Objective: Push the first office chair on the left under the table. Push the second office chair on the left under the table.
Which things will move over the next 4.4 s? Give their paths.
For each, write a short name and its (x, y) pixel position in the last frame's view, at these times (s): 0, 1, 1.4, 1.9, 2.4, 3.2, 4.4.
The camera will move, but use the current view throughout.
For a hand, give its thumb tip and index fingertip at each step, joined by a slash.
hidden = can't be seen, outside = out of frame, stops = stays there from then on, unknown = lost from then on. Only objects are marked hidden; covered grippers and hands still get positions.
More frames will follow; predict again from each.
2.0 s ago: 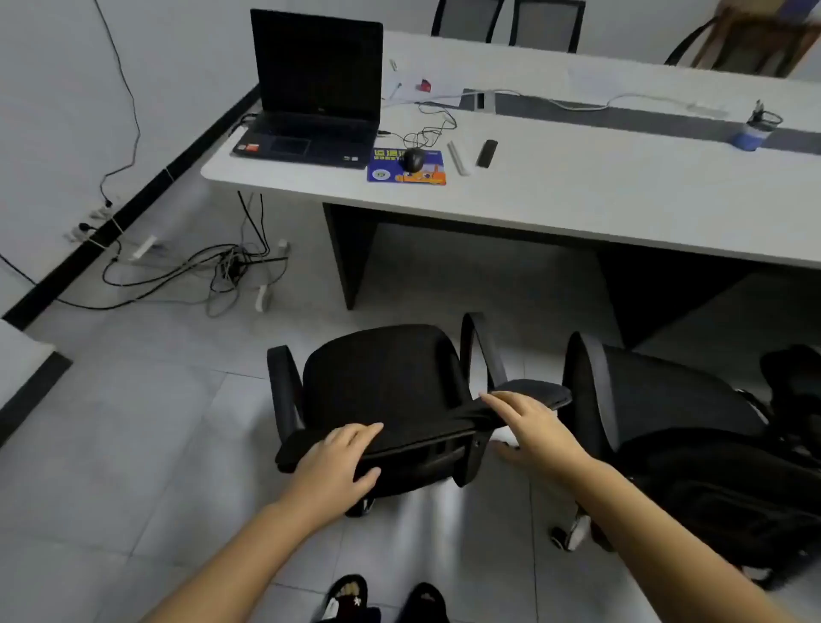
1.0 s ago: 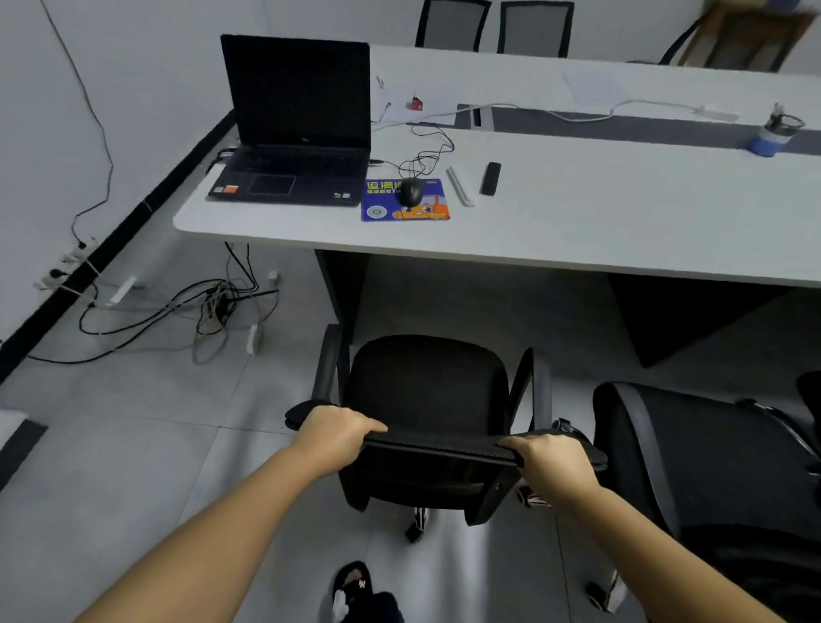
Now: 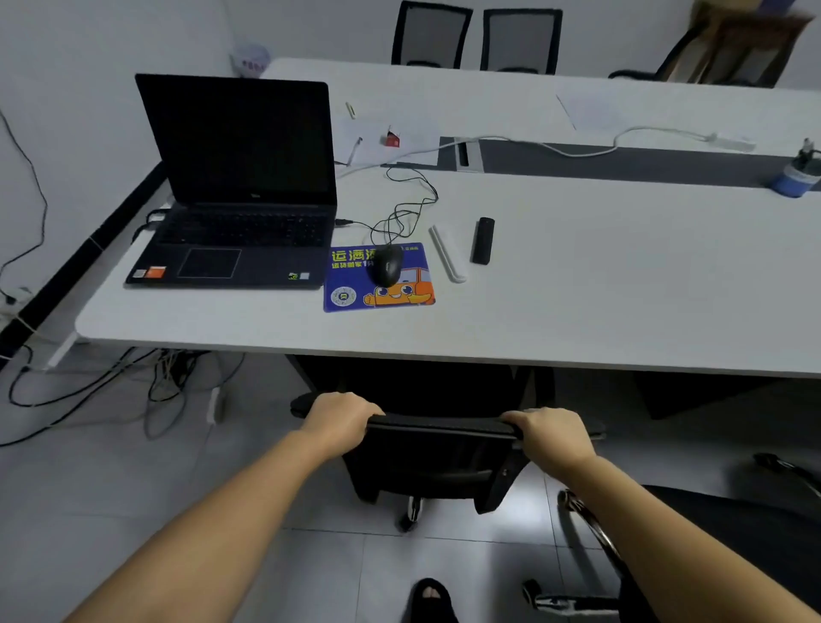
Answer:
black mesh office chair: (434, 439) (413, 415) (418, 409) stops
black mesh office chair: (738, 552) (738, 552) (738, 552) (738, 552) (738, 552) (738, 552) outside
left hand: (356, 415)/(380, 424) (347, 386)/(367, 366) (359, 454)/(372, 410) (343, 599)/(347, 536) outside unknown
right hand: (511, 427)/(495, 408) (476, 394)/(469, 361) (515, 457)/(517, 405) (603, 602)/(609, 527) outside unknown

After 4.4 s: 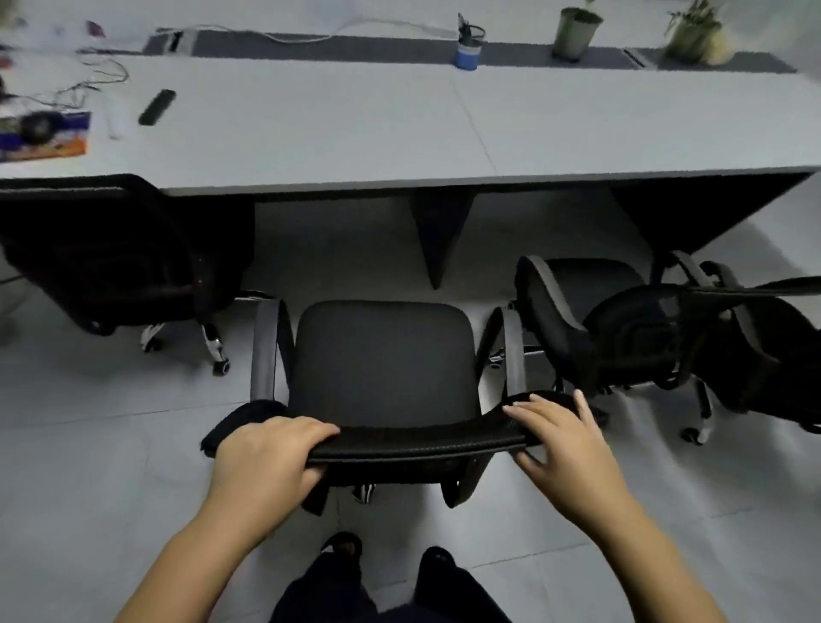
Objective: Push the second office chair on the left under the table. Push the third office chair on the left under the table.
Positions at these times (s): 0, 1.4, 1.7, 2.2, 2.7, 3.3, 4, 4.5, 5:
black mesh office chair: (391, 405) (370, 278) (361, 260) (353, 233) (347, 227) (401, 225) stops
left hand: (316, 482)/(336, 453) (290, 262)/(301, 246) (299, 192)/(306, 188) (296, 146)/(303, 147) (286, 138)/(293, 144) (322, 124)/(321, 101) (428, 218)/(444, 182) (524, 240)/(544, 219) (748, 332)/(767, 308)
right hand: (511, 458)/(500, 415) (445, 262)/(432, 242) (414, 194)/(406, 192) (403, 148)/(394, 148) (394, 145)/(390, 147) (444, 134)/(450, 112) (545, 255)/(567, 216) (630, 339)/(673, 309) outside

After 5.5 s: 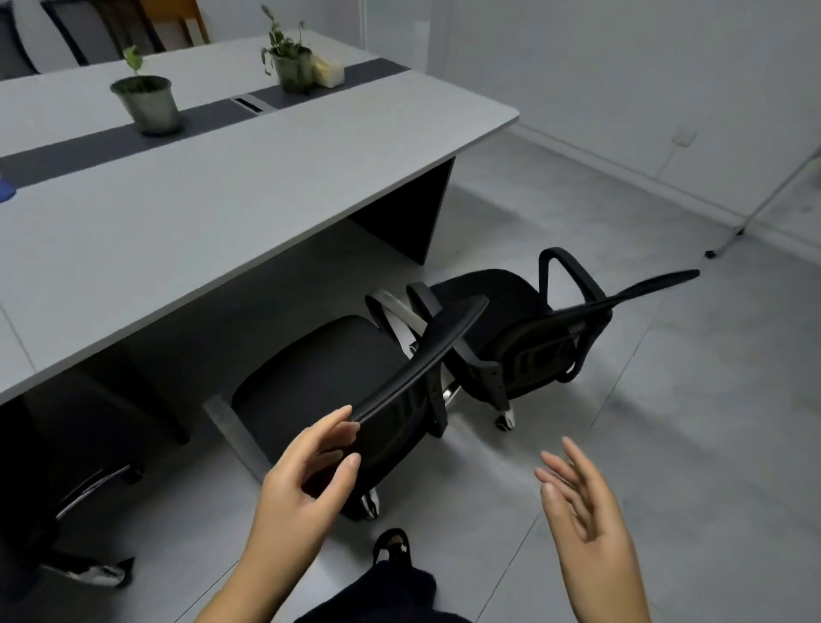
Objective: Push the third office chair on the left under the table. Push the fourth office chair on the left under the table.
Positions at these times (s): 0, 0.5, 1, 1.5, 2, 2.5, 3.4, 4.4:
black mesh office chair: (353, 398) (353, 398) (355, 395) (309, 368) (284, 348) (272, 341) (275, 326) (275, 326)
left hand: (356, 468)/(362, 417) (357, 428)/(335, 377) (332, 447)/(341, 421) (242, 373)/(259, 356) (188, 326)/(208, 308) (180, 310)/(195, 304) (193, 278)/(180, 251) (602, 294)/(594, 264)
right hand: (539, 489)/(554, 444) (463, 345)/(453, 306) (451, 352)/(425, 351) (360, 300)/(337, 307) (304, 257)/(287, 268) (290, 250)/(269, 259) (319, 252)/(307, 226) (707, 330)/(725, 298)

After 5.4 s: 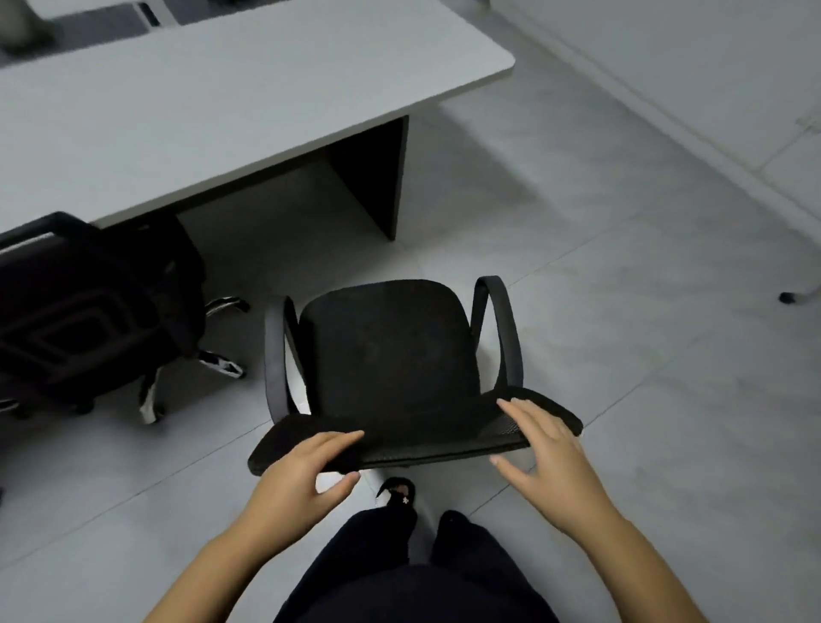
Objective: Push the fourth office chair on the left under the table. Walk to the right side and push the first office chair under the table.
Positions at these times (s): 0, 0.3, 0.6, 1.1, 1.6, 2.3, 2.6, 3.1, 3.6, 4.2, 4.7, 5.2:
black mesh office chair: (398, 379) (408, 385) (407, 358) (360, 275) (339, 215) (335, 176) (331, 171) (329, 172) (335, 176) stops
left hand: (358, 477)/(372, 433) (363, 466)/(374, 434) (368, 426)/(372, 399) (304, 313)/(324, 293) (293, 234)/(312, 219) (289, 171)/(302, 159) (280, 157)/(293, 148) (281, 150)/(293, 142) (316, 82)/(307, 61) (345, 61)/(330, 27) (384, 69)/(391, 35) (520, 53)/(531, 26)
right hand: (490, 453)/(496, 397) (512, 448)/(486, 420) (495, 392)/(472, 379) (433, 287)/(412, 280) (411, 202)/(393, 207) (387, 136)/(370, 144) (378, 128)/(360, 134) (380, 124)/(360, 129) (399, 75)/(386, 52) (453, 91)/(450, 26) (489, 125)/(507, 76) (608, 116)/(637, 73)

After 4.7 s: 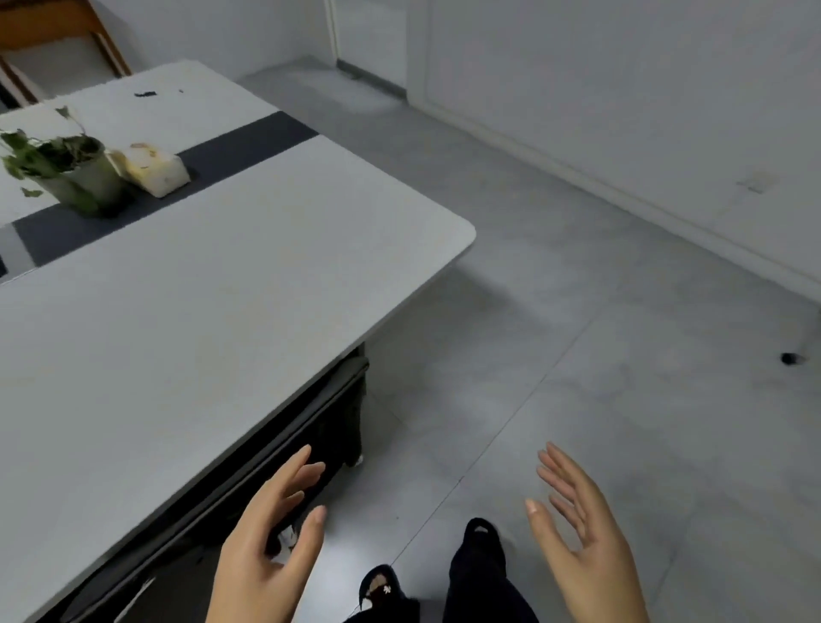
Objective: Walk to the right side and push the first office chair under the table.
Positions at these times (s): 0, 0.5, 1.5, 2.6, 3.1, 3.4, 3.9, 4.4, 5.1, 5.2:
left hand: (329, 525)/(329, 456) (542, 396)/(544, 345) (611, 127)/(610, 114) (495, 24)/(488, 9) outside outside outside outside outside outside
right hand: (520, 508)/(538, 452) (684, 430)/(719, 381) (678, 150)/(687, 122) (525, 27)/(520, 11) (445, 4)/outside outside outside outside outside outside

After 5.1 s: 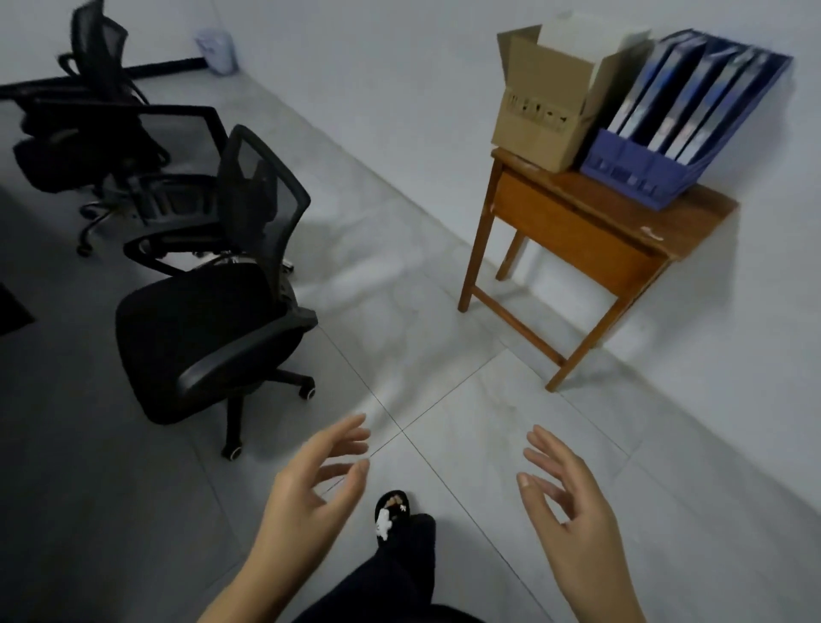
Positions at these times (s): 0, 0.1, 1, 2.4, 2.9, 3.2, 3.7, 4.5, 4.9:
black mesh office chair: (224, 302) (224, 302) (224, 302) (228, 260) (181, 300) (144, 325) (66, 360) (16, 406) (14, 406)
left hand: (368, 468)/(371, 417) (384, 365)/(386, 325) (364, 161)/(356, 129) (299, 203)/(276, 197) (227, 239)/(209, 235) (184, 275)/(166, 267) (44, 316)/(29, 313) outside outside
right hand: (518, 472)/(530, 429) (520, 381)/(529, 345) (412, 137)/(403, 115) (263, 160)/(251, 165) (198, 183)/(191, 195) (178, 212)/(163, 220) (44, 236)/(33, 254) outside outside

